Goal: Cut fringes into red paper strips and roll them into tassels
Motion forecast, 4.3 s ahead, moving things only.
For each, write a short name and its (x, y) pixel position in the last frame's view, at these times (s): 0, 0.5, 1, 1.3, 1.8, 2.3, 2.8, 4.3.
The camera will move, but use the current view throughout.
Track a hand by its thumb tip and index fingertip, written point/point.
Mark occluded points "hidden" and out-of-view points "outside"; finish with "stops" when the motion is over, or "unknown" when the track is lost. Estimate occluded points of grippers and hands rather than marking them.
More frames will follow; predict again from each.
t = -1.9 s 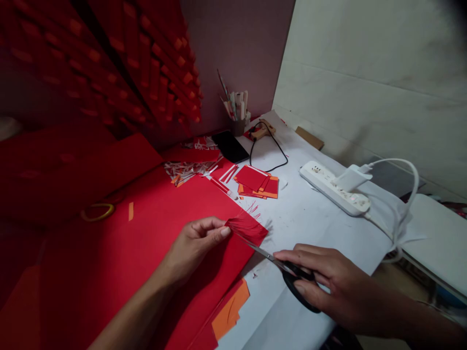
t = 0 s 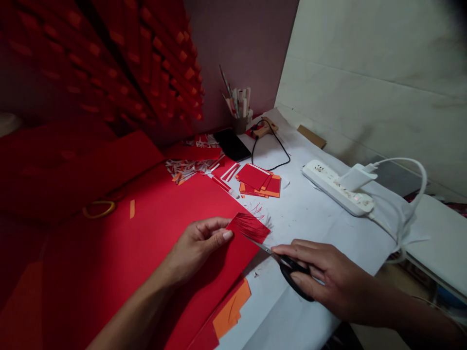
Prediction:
black-handled scissors: (278, 258) (274, 255) (274, 256) (272, 256) (272, 256) (275, 259) (294, 268) (288, 271)
left hand: (238, 233)/(244, 227) (238, 234)/(245, 225) (238, 234)/(246, 223) (238, 235)/(246, 226) (238, 236)/(245, 227) (238, 238)/(245, 232) (236, 232)/(233, 238) (237, 231)/(227, 240)
right hand: (293, 275)/(269, 257) (288, 273)/(263, 251) (287, 272)/(262, 252) (286, 273)/(261, 251) (284, 271)/(259, 249) (287, 272)/(262, 257) (311, 288)/(287, 264) (308, 294)/(280, 265)

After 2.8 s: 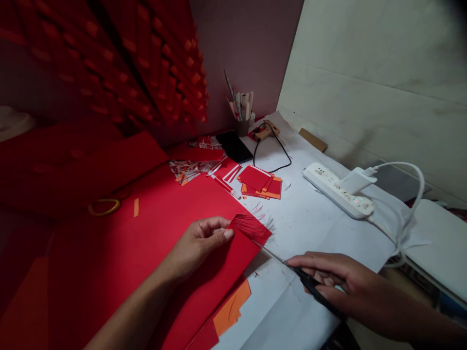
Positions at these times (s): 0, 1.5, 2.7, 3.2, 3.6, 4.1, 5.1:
black-handled scissors: (293, 268) (287, 271) (288, 268) (284, 265) (283, 264) (279, 262) (277, 259)
left hand: (237, 231)/(234, 237) (239, 230)/(229, 239) (238, 231)/(229, 239) (238, 232)/(232, 239) (238, 232)/(232, 239) (242, 234)/(242, 235) (241, 234)/(244, 236)
right hand: (310, 288)/(287, 265) (307, 294)/(280, 264) (305, 289)/(277, 266) (299, 285)/(275, 266) (298, 283)/(276, 270) (292, 280)/(268, 258) (289, 277)/(265, 257)

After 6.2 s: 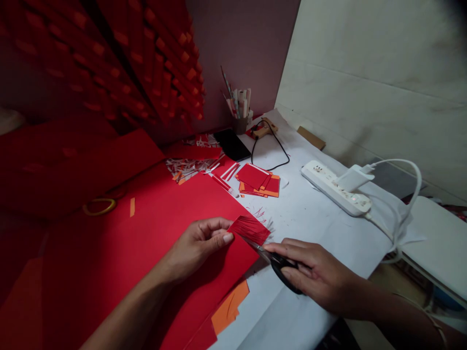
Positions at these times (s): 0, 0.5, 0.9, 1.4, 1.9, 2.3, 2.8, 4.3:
black-handled scissors: (271, 257) (272, 257) (276, 260) (297, 269) (290, 275) (284, 270) (283, 269) (278, 264)
left hand: (237, 235)/(243, 233) (237, 237)/(243, 235) (236, 238)/(240, 238) (232, 230)/(226, 237) (234, 229)/(226, 237) (234, 229)/(227, 235) (233, 229)/(225, 235) (234, 231)/(230, 237)
right hand: (283, 272)/(259, 250) (286, 270)/(260, 253) (280, 271)/(262, 259) (317, 293)/(292, 266) (312, 300)/(282, 269) (302, 296)/(274, 265) (301, 293)/(273, 263) (295, 285)/(267, 263)

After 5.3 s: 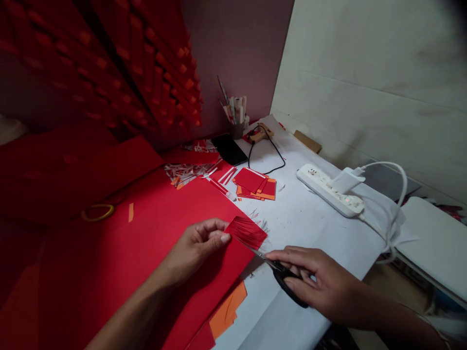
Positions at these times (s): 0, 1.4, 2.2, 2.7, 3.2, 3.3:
left hand: (233, 235)/(232, 238) (236, 235)/(240, 235) (235, 237)/(238, 239) stops
right hand: (288, 284)/(263, 262) (281, 279)/(256, 259) (281, 277)/(256, 257) (280, 276)/(254, 257) (276, 273)/(256, 257) (273, 272)/(255, 257)

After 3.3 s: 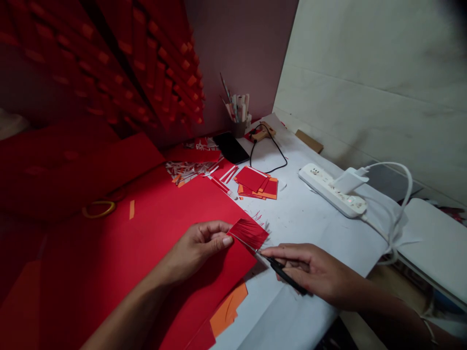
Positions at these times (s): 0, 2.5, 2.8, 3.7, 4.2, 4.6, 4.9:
black-handled scissors: (269, 261) (288, 252) (277, 273) (296, 277) (293, 277) (290, 277) (286, 273)
left hand: (237, 239)/(243, 238) (231, 225)/(225, 233) (227, 224)/(223, 233) (232, 228)/(229, 232) (235, 236)/(230, 230) stops
right hand: (274, 271)/(256, 256) (287, 304)/(266, 274) (269, 287)/(254, 271) (317, 304)/(292, 275) unknown

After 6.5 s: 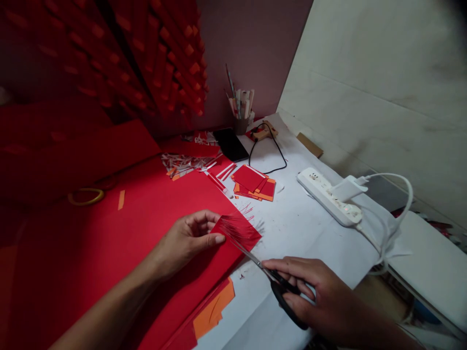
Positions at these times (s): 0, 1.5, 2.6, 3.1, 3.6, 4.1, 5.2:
black-handled scissors: (270, 275) (271, 272) (266, 269) (265, 270) (260, 266) (260, 265) (259, 261)
left hand: (230, 236)/(222, 230) (229, 236)/(223, 228) (229, 239)/(223, 230) (230, 240)/(224, 232) (229, 240)/(224, 233) (230, 239)/(224, 232) (228, 231)/(217, 239)
right hand: (290, 300)/(261, 269) (289, 295)/(261, 270) (281, 290)/(256, 263) (280, 289)/(255, 264) (275, 286)/(250, 262) (274, 283)/(251, 260) (270, 276)/(248, 254)

